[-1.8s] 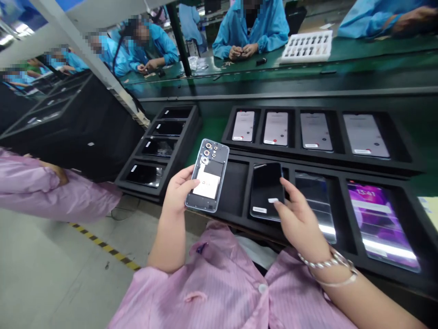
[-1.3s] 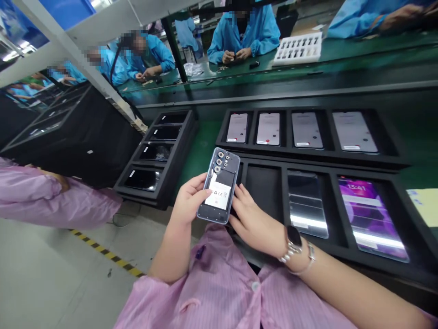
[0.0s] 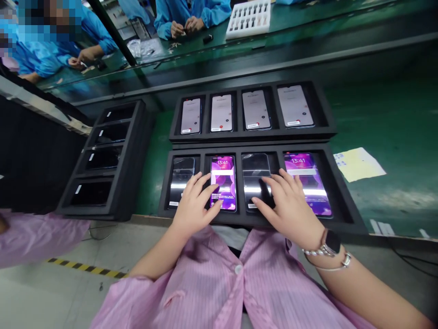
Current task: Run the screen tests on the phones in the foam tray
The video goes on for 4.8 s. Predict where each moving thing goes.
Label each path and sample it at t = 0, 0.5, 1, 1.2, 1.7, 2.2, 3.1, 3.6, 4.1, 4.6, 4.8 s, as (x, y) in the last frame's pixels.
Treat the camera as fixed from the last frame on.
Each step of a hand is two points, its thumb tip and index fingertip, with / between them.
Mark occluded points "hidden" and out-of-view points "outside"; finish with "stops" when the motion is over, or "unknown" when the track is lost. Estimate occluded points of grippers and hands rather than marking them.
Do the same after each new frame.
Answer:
left hand: (217, 200)/(217, 188) (219, 194)/(210, 169) (215, 203)/(213, 188) (214, 203)/(213, 191) (217, 202)/(212, 182) (219, 250)/(208, 253) (221, 192)/(212, 168) (221, 204)/(213, 184) (227, 224)/(221, 198) stops
right hand: (255, 197)/(261, 179) (278, 226)/(277, 203) (274, 224)/(275, 199) (267, 219)/(272, 195) (267, 193)/(274, 174) (285, 248)/(282, 232) (258, 188)/(266, 167) (253, 205)/(261, 180) (248, 223)/(252, 204) stops

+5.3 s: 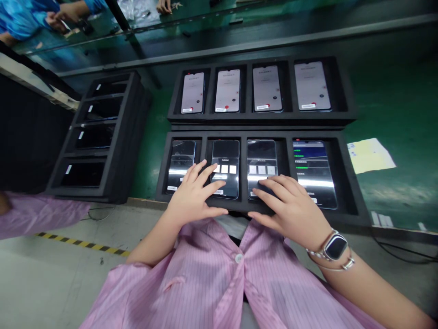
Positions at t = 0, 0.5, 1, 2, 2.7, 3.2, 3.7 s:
left hand: (227, 211)/(223, 184) (226, 211)/(223, 184) (239, 204)/(234, 170) (234, 191)/(228, 159) (222, 165)/(216, 135) (192, 82)/(189, 87) unknown
right hand: (250, 210)/(254, 191) (250, 210)/(254, 191) (251, 207)/(261, 180) (302, 197)/(313, 176) (298, 202)/(304, 194) (304, 203)/(306, 195) (305, 201)/(304, 195)

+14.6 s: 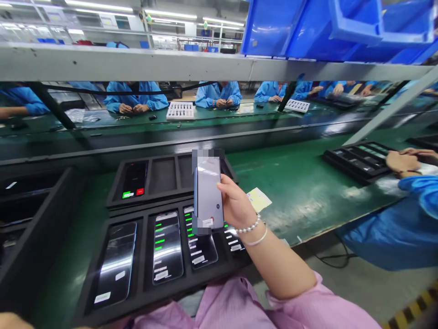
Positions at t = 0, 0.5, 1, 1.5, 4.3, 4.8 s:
smartphone with white sticker: hidden hidden (21, 261) (165, 204) (162, 203) (160, 198)
smartphone with white sticker: (209, 192) (203, 198) (200, 199) (196, 200) hidden hidden
right hand: (215, 185)/(212, 179) (203, 190)/(201, 184) (204, 186)/(197, 187) (200, 208)/(193, 188) unknown

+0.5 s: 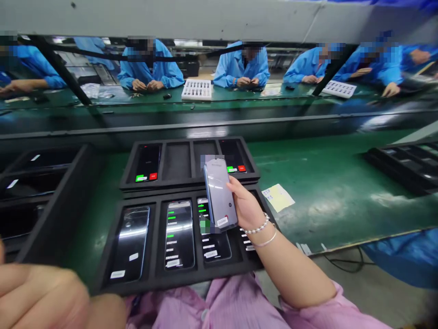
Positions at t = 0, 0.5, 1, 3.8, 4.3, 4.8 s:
smartphone with white sticker: hidden (23, 257) (179, 195) (176, 193) (173, 189) (173, 182)
right hand: (223, 184)/(219, 177) (224, 180)/(214, 179) (217, 204)/(210, 179) unknown

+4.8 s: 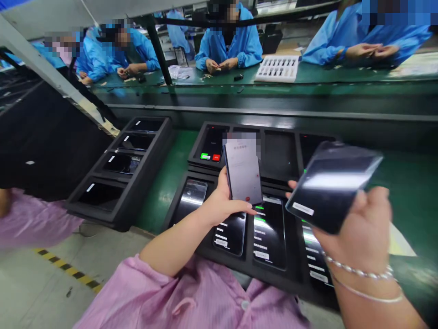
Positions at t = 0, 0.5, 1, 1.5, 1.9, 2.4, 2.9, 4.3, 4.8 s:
smartphone with white sticker: (213, 144) (213, 144) (213, 144) (213, 144) (213, 144) (213, 144) (213, 144) (219, 133) (232, 111)
smartphone with white sticker: (244, 171) (245, 175) (244, 171) (247, 173) (245, 173) (246, 157) (246, 147) (246, 136) (256, 111)
smartphone with white sticker: hidden (297, 183) (306, 186) (304, 185) (306, 186) (310, 167) (277, 148) (278, 139) (282, 112)
smartphone with white sticker: (312, 149) (312, 149) (312, 149) (312, 149) (312, 149) (312, 149) (312, 149) (319, 142) (312, 113)
black foam four-slot tray: (266, 155) (266, 155) (266, 155) (266, 155) (266, 155) (266, 155) (266, 155) (263, 144) (271, 116)
left hand: (255, 208)/(235, 161) (244, 198)/(235, 162) (237, 199)/(235, 159) (243, 204)/(239, 160) (244, 202)/(236, 159) unknown

